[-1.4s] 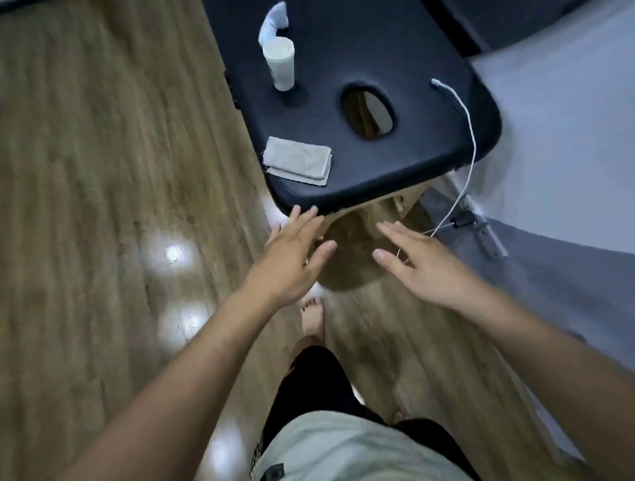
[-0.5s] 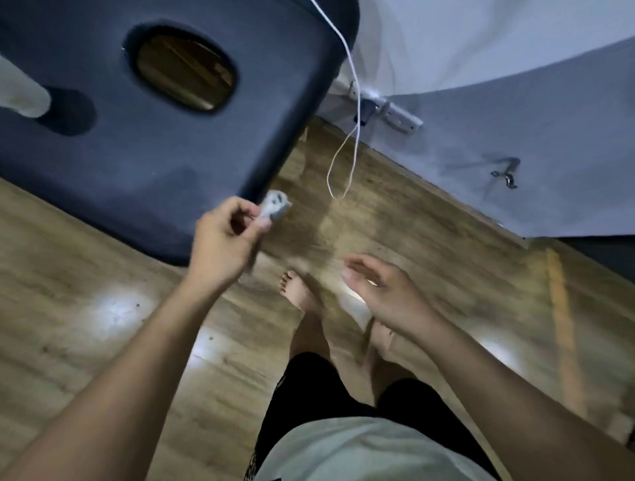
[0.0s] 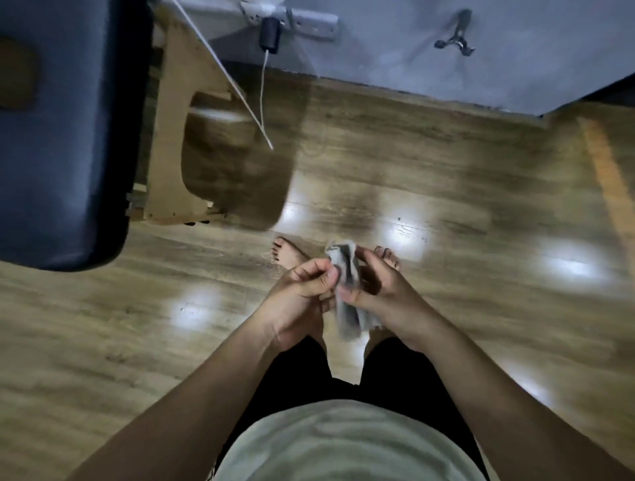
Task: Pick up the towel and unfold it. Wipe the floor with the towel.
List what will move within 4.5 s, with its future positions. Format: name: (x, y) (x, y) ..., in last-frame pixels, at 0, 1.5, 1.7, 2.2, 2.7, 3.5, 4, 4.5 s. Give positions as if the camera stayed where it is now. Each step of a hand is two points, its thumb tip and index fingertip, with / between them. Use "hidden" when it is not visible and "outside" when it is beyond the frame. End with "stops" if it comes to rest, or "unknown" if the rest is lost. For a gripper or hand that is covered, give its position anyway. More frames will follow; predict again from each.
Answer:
small light gray towel: (348, 288) (390, 188) (397, 163) (387, 173) (389, 120) (363, 148) (343, 231) (344, 105)
left hand: (338, 274)/(341, 274) (333, 213)/(343, 169) (333, 214)/(342, 168) (331, 211)/(343, 167) (333, 209)/(341, 167) (326, 210)/(305, 183) stops
right hand: (334, 284)/(336, 253) (372, 203)/(377, 189) (387, 175)/(390, 159) (379, 182)/(381, 168) (382, 125)/(386, 108) (368, 151)/(363, 138) (350, 249)/(341, 242) (341, 113)/(341, 97)

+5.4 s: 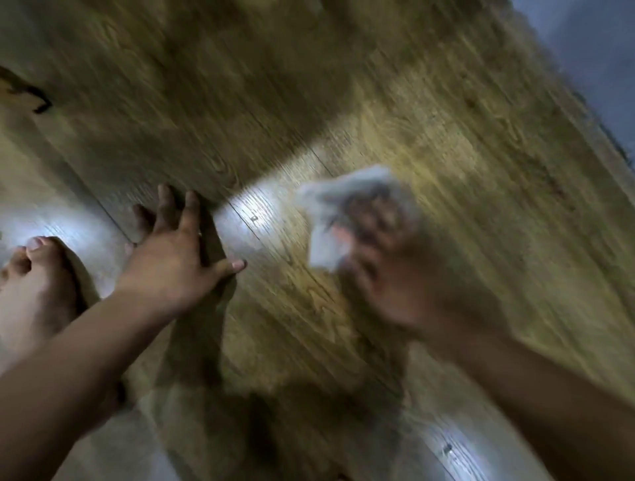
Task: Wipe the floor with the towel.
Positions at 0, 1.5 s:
small light gray towel: (355, 213) (219, 175)
left hand: (243, 256)/(188, 192) (127, 259)/(135, 196)
right hand: (350, 258)/(342, 220) (247, 205)/(240, 170)

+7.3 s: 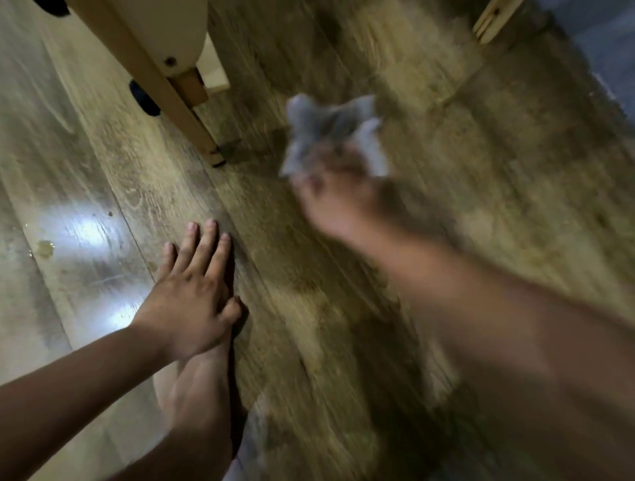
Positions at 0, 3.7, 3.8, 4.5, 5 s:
small light gray towel: (334, 134) outside outside (406, 443) (442, 479)
left hand: (241, 298)/(226, 232) (362, 279)/(448, 250) (353, 289)/(447, 246) unknown
right hand: (247, 208)/(266, 181) outside outside (360, 445)/(398, 421) (383, 434)/(418, 418)

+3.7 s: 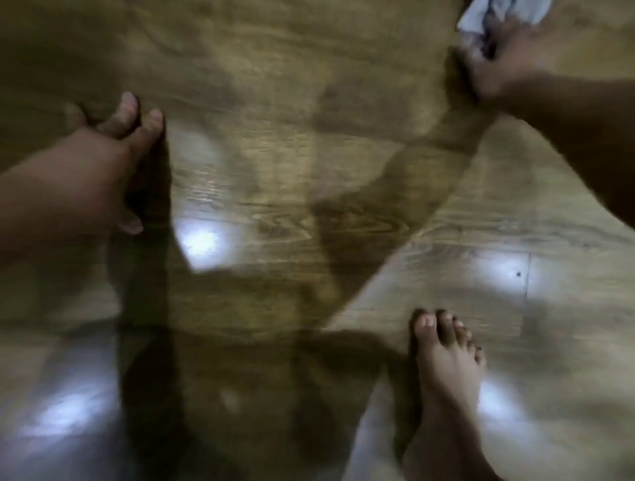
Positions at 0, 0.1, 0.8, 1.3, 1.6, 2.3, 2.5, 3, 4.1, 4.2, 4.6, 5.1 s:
small light gray towel: (501, 15) (506, 57) (290, 279) (319, 273) (86, 259) (155, 345) (0, 345) (309, 370) outside outside outside outside
left hand: (149, 212)/(164, 108) (142, 230)/(158, 105) unknown
right hand: (417, 330)/(420, 315) (406, 341)/(410, 320) (265, 319)/(275, 273) (266, 295)/(281, 255) (86, 312)/(77, 264) (118, 409)/(124, 354) (46, 413)/(44, 365) (292, 416)/(309, 359) outside outside outside outside

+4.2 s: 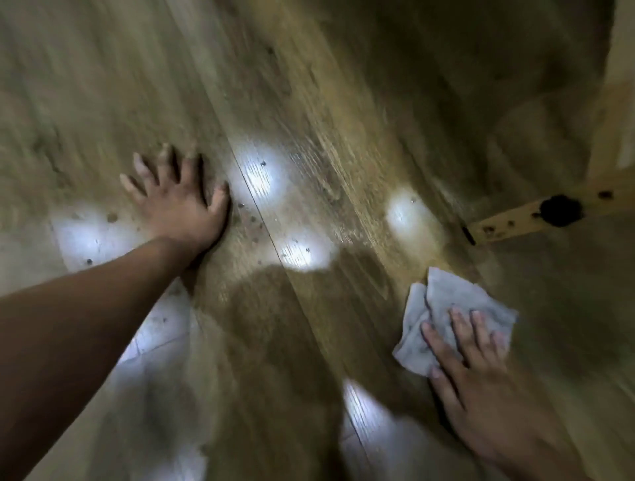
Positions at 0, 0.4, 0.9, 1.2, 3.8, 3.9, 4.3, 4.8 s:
small light gray towel: (453, 319) (391, 221) (311, 65) outside hidden hidden hidden hidden
left hand: (223, 183)/(192, 154) (223, 186)/(198, 162) (223, 194)/(197, 169) (224, 193)/(197, 171) unknown
right hand: (435, 362)/(430, 322) (387, 263)/(374, 223) (304, 95)/(295, 64) (265, 13)/outside unknown

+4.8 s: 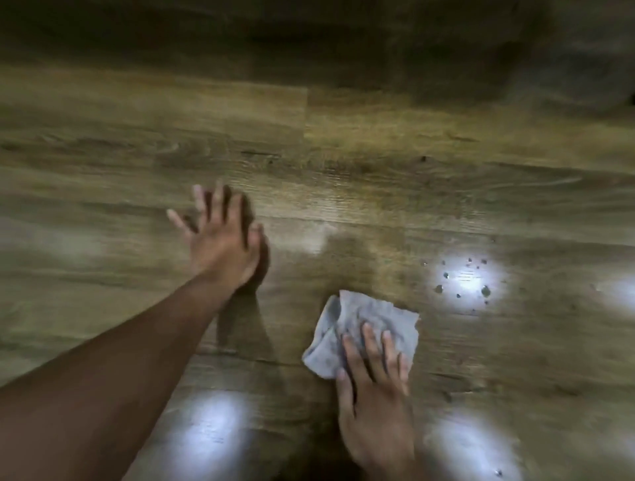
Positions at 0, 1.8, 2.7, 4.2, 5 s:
small light gray towel: hidden hidden (368, 294) (363, 381) (352, 335)

